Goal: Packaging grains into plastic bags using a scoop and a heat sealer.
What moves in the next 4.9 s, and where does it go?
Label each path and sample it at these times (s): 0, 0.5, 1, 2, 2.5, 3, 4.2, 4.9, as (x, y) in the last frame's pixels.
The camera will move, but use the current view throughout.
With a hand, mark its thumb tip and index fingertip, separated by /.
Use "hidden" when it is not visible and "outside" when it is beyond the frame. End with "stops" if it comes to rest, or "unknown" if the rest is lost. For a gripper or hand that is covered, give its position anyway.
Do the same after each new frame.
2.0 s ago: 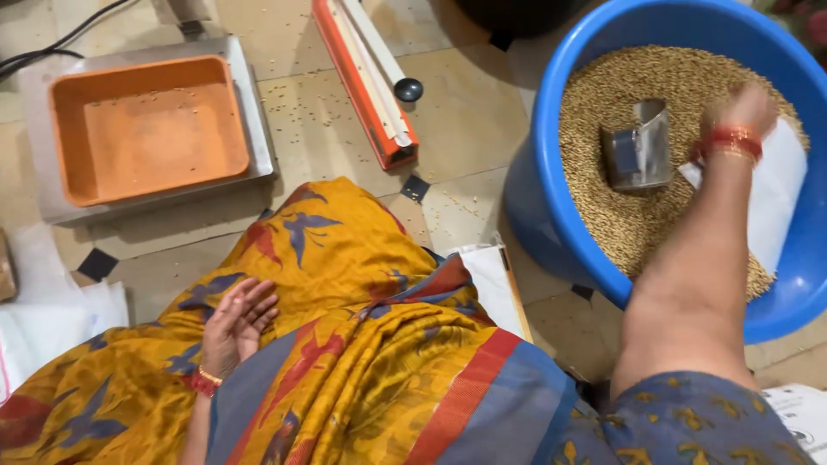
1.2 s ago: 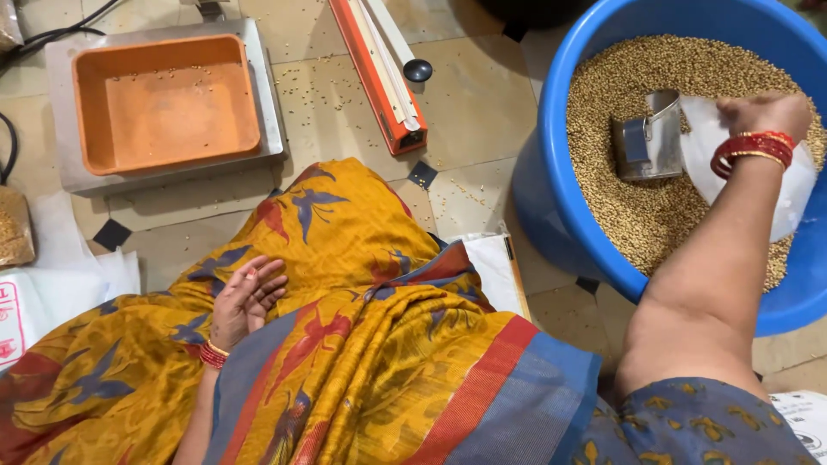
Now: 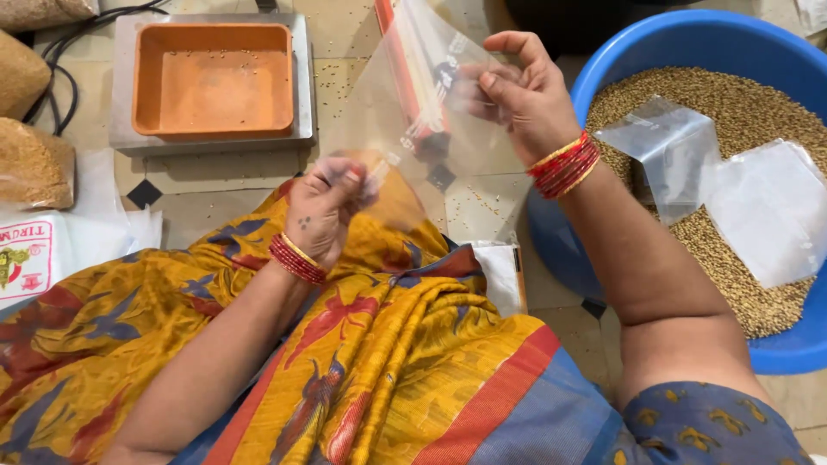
clear plastic bag with white print: (407, 110) (438, 225) (487, 229) (479, 172) (402, 179) (400, 223) (374, 159) (533, 80)
clear empty plastic bag: (669, 152) (669, 152) (669, 152) (669, 152) (669, 152) (773, 121) hidden hidden
steel mug scoop: (659, 181) (659, 181) (659, 181) (659, 181) (659, 181) (659, 181) (619, 134) (696, 105)
left hand: (360, 174)/(359, 165) (368, 190)/(362, 187) (407, 181)/(408, 187) (436, 142)/(434, 141) (408, 163)/(371, 191) (405, 190)/(390, 199) (381, 206)/(399, 165) (558, 117)/(600, 75)
right hand: (484, 71)/(490, 41) (576, 74)/(648, 44) (571, 85)/(614, 52) (481, 121)/(474, 113) (545, 85)/(552, 69) (636, 113)/(683, 85) (588, 147)/(600, 144) (769, 108)/(771, 119)

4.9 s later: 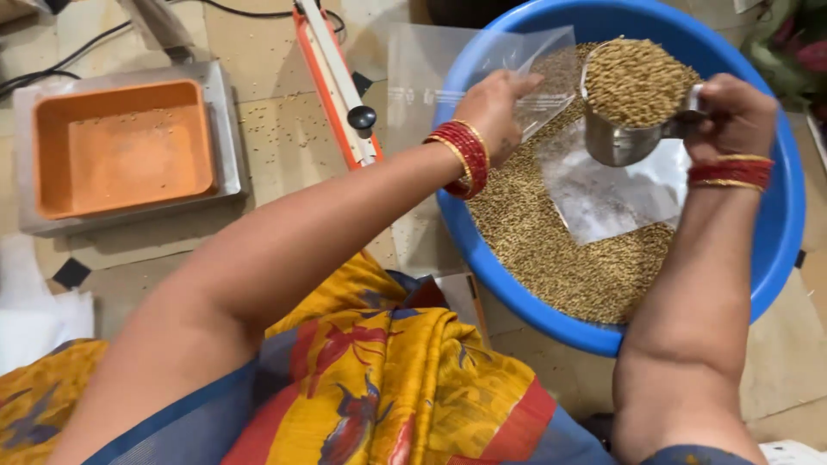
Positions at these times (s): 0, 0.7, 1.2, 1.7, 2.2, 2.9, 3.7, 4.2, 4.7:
clear plastic bag with white print: (472, 90) (518, 137) (536, 99) (512, 120) (519, 130) (506, 140) (507, 132) (543, 47) (313, 148)
steel mug scoop: (631, 106) (664, 113) (678, 57) (595, 116) (624, 69) (551, 127) stops
left hand: (503, 125)/(539, 77) (554, 156)/(552, 99) (506, 112)/(511, 50) (483, 132)/(488, 72) (500, 145)/(505, 80) (506, 164)/(510, 98) (521, 171)/(511, 169) (565, 96)/(555, 86) (382, 1)/outside
right hand: (719, 86)/(723, 98) (591, 152)/(606, 161) (628, 103)/(613, 109) (599, 120)/(607, 115) (593, 133)/(615, 127) (512, 162)/(504, 132) (548, 108)/(546, 106) (484, 215)/(472, 195) (528, 193)/(519, 171)

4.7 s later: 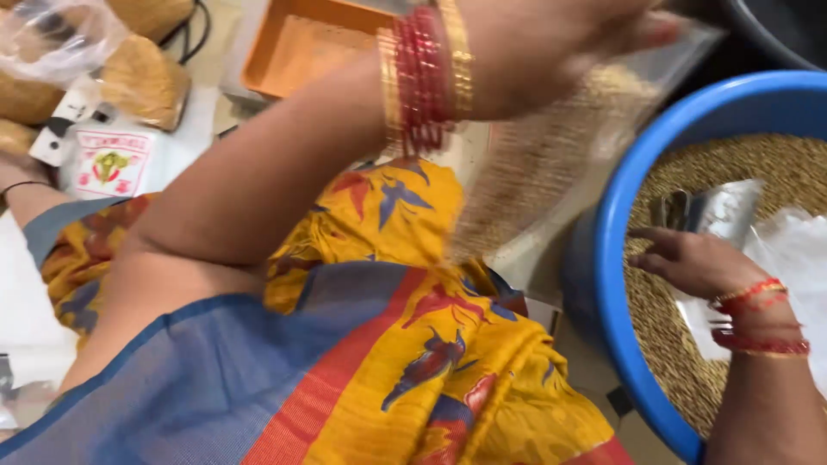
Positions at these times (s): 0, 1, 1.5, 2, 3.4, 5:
clear plastic bag with white print: (556, 161) (334, 43) (334, 43) (334, 43) (349, 74) (373, 86)
left hand: (649, 41)/(634, 25) (454, 188)/(484, 158) unknown
right hand: (635, 263)/(632, 238) (635, 234)/(639, 229) (626, 217)/(632, 213) (647, 191)/(653, 195) (362, 43)/(359, 32) (389, 80)/(386, 46)

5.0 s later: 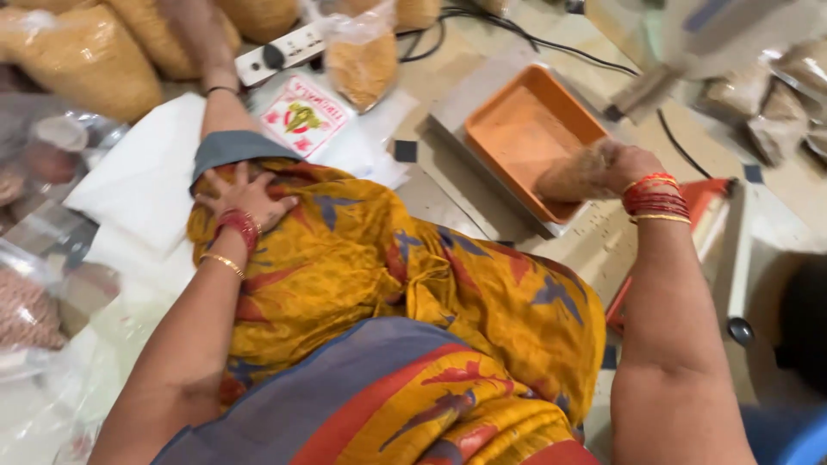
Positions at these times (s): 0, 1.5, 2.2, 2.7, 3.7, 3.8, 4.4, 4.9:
left hand: (298, 203)/(271, 175) (294, 197)/(271, 172) (278, 187)/(257, 164) (278, 177)/(259, 162) (284, 185)/(266, 165) stops
right hand: (594, 177)/(607, 149) outside (706, 315)/(718, 306) (682, 270)/(684, 254) (628, 141)/(625, 136) (655, 136)/(647, 136) outside (651, 160)/(646, 147)

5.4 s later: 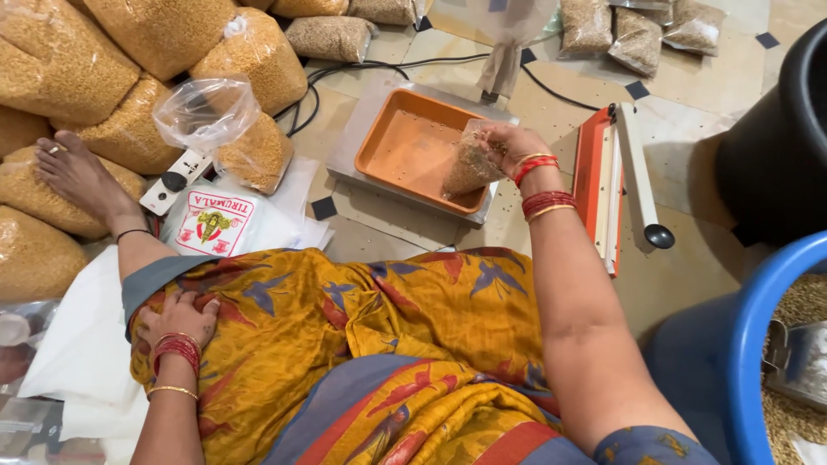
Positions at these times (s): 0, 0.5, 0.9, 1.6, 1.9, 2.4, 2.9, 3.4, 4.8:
clear plastic bag with white print: (474, 160) (474, 160) (474, 160) (489, 165) (483, 158) (514, 210) (515, 256) (521, 257) (527, 254)
left hand: (217, 304)/(196, 295) (215, 302)/(194, 291) (222, 304)/(203, 294) (493, 192)/(503, 158) (503, 164)/(489, 163) (530, 186)/(531, 185) (489, 225)/(497, 229) (509, 234)/(512, 232) (521, 242)/(490, 253)
right hand: (489, 134)/(483, 136) outside (600, 179)/(558, 171) (434, 227)/(423, 230) (434, 219)/(425, 232) (590, 232)/(610, 203) (572, 269)/(571, 270) (571, 262)/(571, 259) (569, 240)/(575, 248)

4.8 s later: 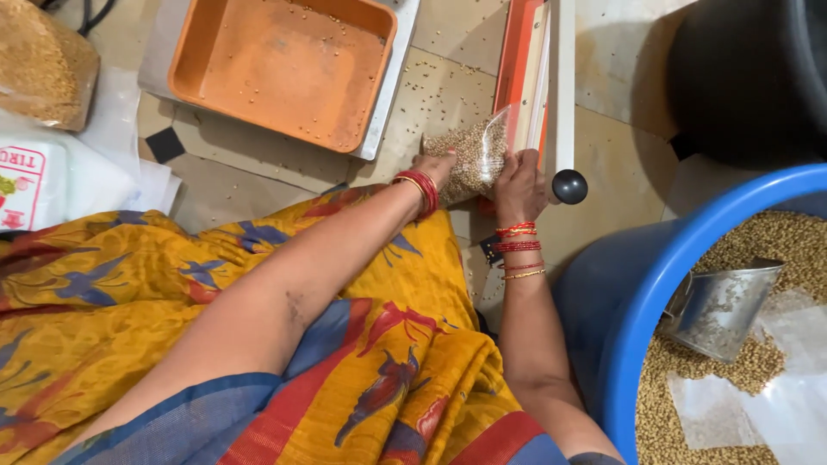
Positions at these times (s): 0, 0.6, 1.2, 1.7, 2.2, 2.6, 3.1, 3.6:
clear plastic bag with white print: (469, 158) (474, 138) (471, 131) (473, 129) (475, 126) (477, 120) (483, 118) (478, 124)
left hand: (457, 151)/(423, 161) (446, 124)/(424, 129) (446, 122)/(428, 116) (447, 123)/(425, 114) (448, 120)/(435, 113) (428, 112)/(442, 109) (437, 121)/(453, 121) (448, 136)/(443, 124)
right hand: (510, 153)/(517, 161) (517, 151)/(525, 162) (525, 133)/(528, 92) (594, 168)/(593, 152) (532, 149)/(543, 135) (540, 142)/(545, 139) (543, 143)/(541, 144) (555, 156)/(565, 144)

